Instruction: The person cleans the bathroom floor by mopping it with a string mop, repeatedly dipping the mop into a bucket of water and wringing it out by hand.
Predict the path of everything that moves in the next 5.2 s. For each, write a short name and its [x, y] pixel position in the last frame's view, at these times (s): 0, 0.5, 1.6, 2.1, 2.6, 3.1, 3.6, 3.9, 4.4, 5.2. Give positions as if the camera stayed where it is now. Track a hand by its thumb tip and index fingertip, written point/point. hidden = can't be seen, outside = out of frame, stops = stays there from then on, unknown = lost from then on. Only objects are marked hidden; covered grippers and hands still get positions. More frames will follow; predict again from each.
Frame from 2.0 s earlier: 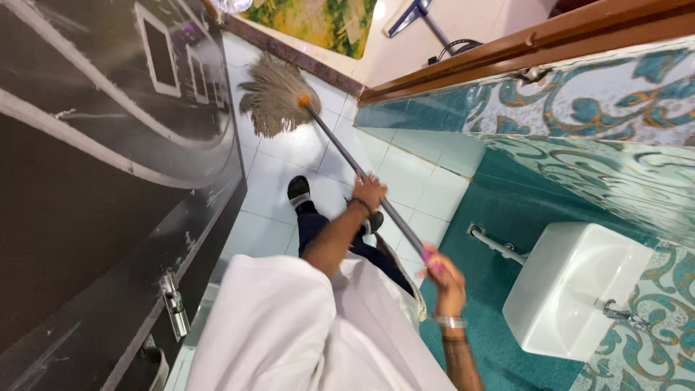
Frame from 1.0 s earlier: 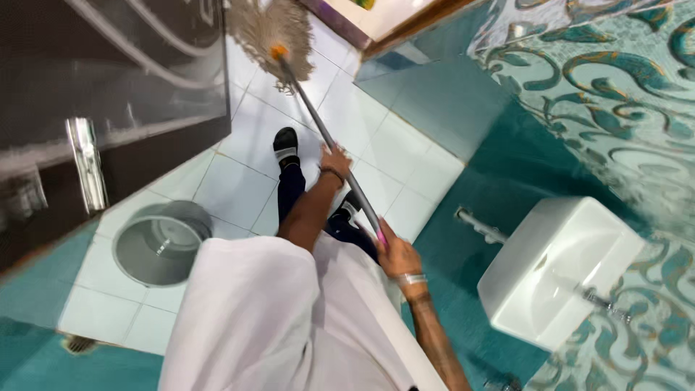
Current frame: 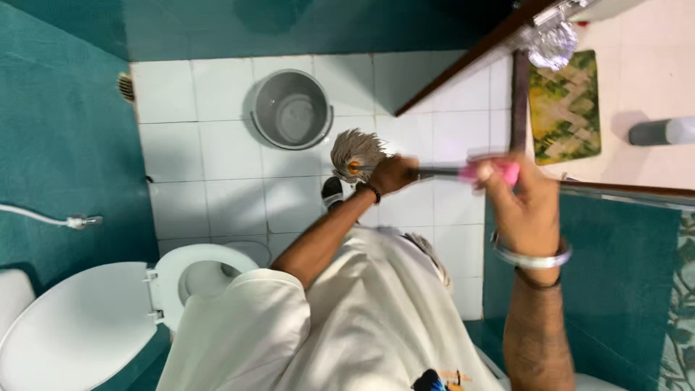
string mop with grey handle and pink grip: [418, 172] [176, 70] [251, 53] [232, 13] outside [258, 56] outside outside [280, 43] outside
left hand: [428, 175]/[410, 176] outside [278, 76]/[282, 68] [276, 67]/[273, 67] [253, 20]/[256, 26] [280, 82]/[282, 74] [267, 11]/[277, 11] outside [284, 84]/[287, 74] [255, 15]/[263, 15]
right hand: [479, 162]/[476, 155] [264, 79]/[262, 25] [203, 27]/[223, 32] outside outside [203, 27]/[220, 31] outside outside [236, 9]/[248, 25] outside

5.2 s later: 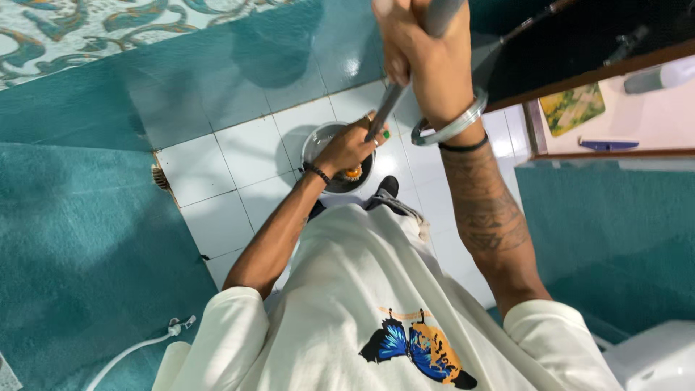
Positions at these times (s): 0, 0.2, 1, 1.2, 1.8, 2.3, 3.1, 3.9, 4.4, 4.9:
string mop with grey handle and pink grip: [386, 109] [380, 118] [370, 149] [402, 138] [406, 145] [356, 152] [425, 147] [364, 153] [418, 145] [381, 152]
left hand: [380, 138]/[380, 133] [381, 140]/[382, 133] [364, 169]/[367, 154] [384, 161]/[387, 151] [393, 162]/[390, 151] [351, 166]/[349, 160] [399, 170]/[392, 151] [356, 165]/[353, 155] [401, 163]/[404, 142] [385, 160]/[382, 145]
right hand: [386, 17]/[397, 44] [366, 42]/[386, 62] [368, 140]/[376, 142] [431, 91]/[431, 90] [443, 109]/[456, 120] [341, 159]/[353, 160] [561, 82]/[552, 91] [347, 150]/[356, 156] [541, 80]/[536, 80] [393, 131]/[399, 137]

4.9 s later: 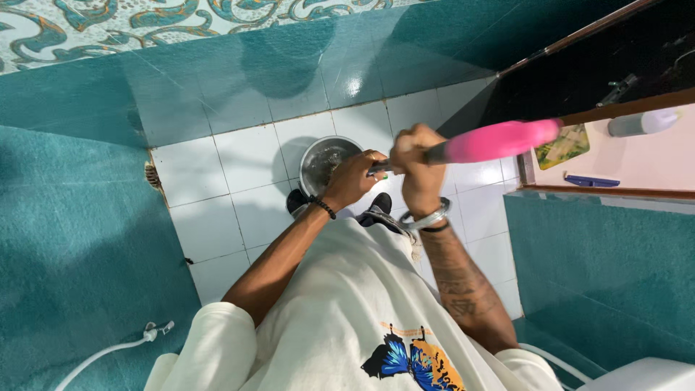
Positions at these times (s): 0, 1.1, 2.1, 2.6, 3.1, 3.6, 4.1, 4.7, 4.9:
string mop with grey handle and pink grip: [384, 166] [436, 164] [322, 199] [331, 210] [327, 222] [334, 222] [335, 219] [325, 224] [328, 217]
left hand: [385, 174]/[384, 160] [385, 212]/[383, 206] [319, 232]/[308, 227] [321, 229]/[316, 234] [334, 192]/[336, 201] [348, 192]/[342, 191] [346, 194]/[342, 195] [331, 206]/[327, 216] [335, 198]/[330, 205]
right hand: [401, 148]/[406, 154] [568, 98]/[500, 91] [350, 192]/[342, 203] [341, 192]/[330, 191] [335, 207]/[332, 211] [333, 180]/[343, 184] [356, 163]/[352, 159] [370, 155]/[366, 150] [391, 193]/[385, 193]

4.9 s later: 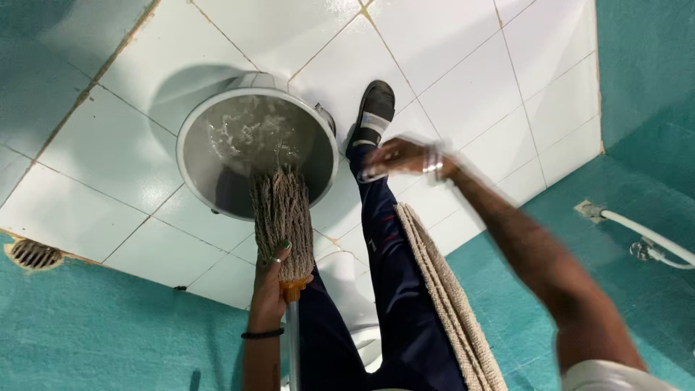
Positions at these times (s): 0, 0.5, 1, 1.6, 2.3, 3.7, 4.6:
string mop with grey handle and pink grip: [291, 287] [296, 285] [296, 284] [270, 295] [282, 272] [308, 240] [299, 260]
left hand: [285, 248]/[286, 236] [291, 244]/[296, 235] [291, 245]/[293, 236] [249, 249]/[288, 241] [251, 231]/[292, 224] [275, 190]/[312, 192] [267, 222]/[306, 217]
right hand: [386, 164]/[374, 161] [422, 169]/[416, 155] [600, 100]/[569, 99] [325, 201]/[285, 229] [286, 154]/[282, 153] [267, 155]/[270, 144] [279, 174]/[275, 168]

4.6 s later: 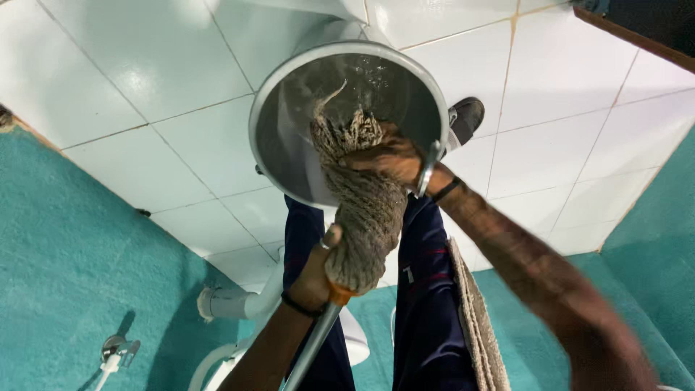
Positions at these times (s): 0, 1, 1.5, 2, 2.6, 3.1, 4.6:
string mop with grey handle and pink grip: [347, 274] [350, 258] [339, 269] [361, 267] [369, 227] [362, 253] [365, 258]
left hand: [334, 221]/[380, 231] [337, 173]/[393, 188] [336, 196]/[391, 227] [370, 224]/[372, 179] [373, 177]/[366, 162] [366, 189]/[371, 168] [392, 192]/[370, 158]
right hand: [351, 159]/[344, 147] [358, 114]/[353, 123] [403, 127]/[338, 127] [352, 147]/[333, 140] [324, 139]/[318, 106] [332, 146]/[349, 97] [358, 142]/[342, 136]

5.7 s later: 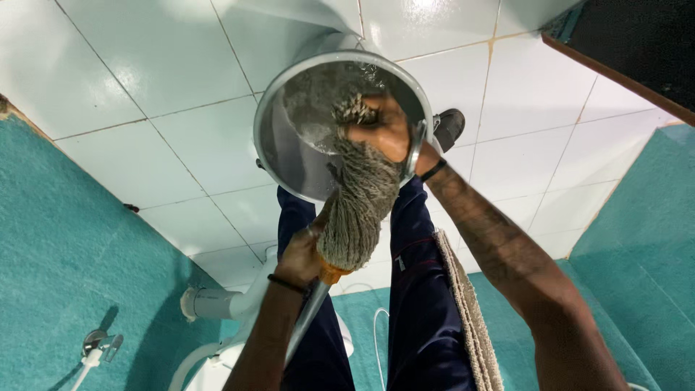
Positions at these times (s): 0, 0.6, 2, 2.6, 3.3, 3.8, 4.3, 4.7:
string mop with grey handle and pink grip: [339, 258] [363, 275] [372, 209] [365, 227] [347, 348] [353, 356] outside [273, 379]
left hand: [319, 218]/[338, 199] [321, 220]/[430, 223] [391, 175]/[374, 162] [380, 188]/[360, 177] [411, 293]/[376, 276] outside outside outside
right hand: [341, 134]/[342, 122] [385, 140]/[369, 133] [332, 138]/[337, 124] [350, 153]/[335, 148] [377, 248]/[348, 242] [359, 306]/[330, 321] [421, 211]/[428, 181] [428, 178]/[412, 153]

